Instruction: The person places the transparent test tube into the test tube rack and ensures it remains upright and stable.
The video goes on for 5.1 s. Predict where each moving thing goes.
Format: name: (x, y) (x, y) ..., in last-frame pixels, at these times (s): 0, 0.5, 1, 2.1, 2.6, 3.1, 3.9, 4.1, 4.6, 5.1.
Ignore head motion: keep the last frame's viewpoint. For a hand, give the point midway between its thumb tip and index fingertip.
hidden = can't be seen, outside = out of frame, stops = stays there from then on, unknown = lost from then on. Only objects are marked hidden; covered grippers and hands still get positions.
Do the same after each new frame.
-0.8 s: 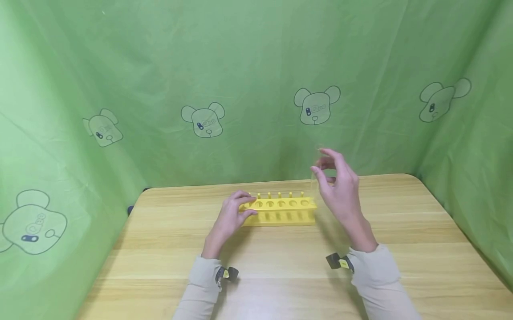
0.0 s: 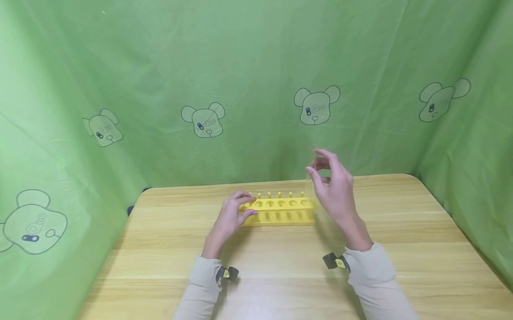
transparent test tube: (310, 173) (308, 173) (306, 174) (300, 174) (295, 173) (292, 173) (288, 174) (287, 174) stops
right hand: (323, 159) (320, 159) (318, 160) (310, 160) (307, 161) (303, 162) (299, 163) (297, 163) stops

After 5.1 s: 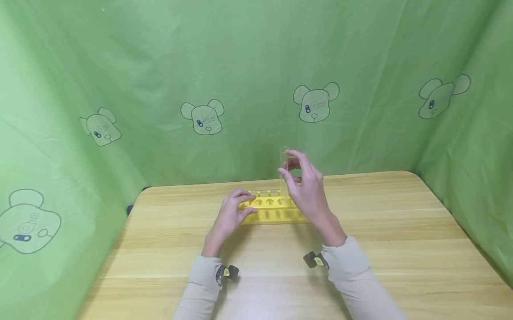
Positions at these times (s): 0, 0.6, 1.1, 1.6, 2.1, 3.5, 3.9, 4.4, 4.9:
transparent test tube: (284, 173) (282, 175) (281, 177) (281, 177) (281, 179) (280, 184) stops
right hand: (294, 161) (292, 163) (292, 165) (293, 166) (292, 168) (290, 173) stops

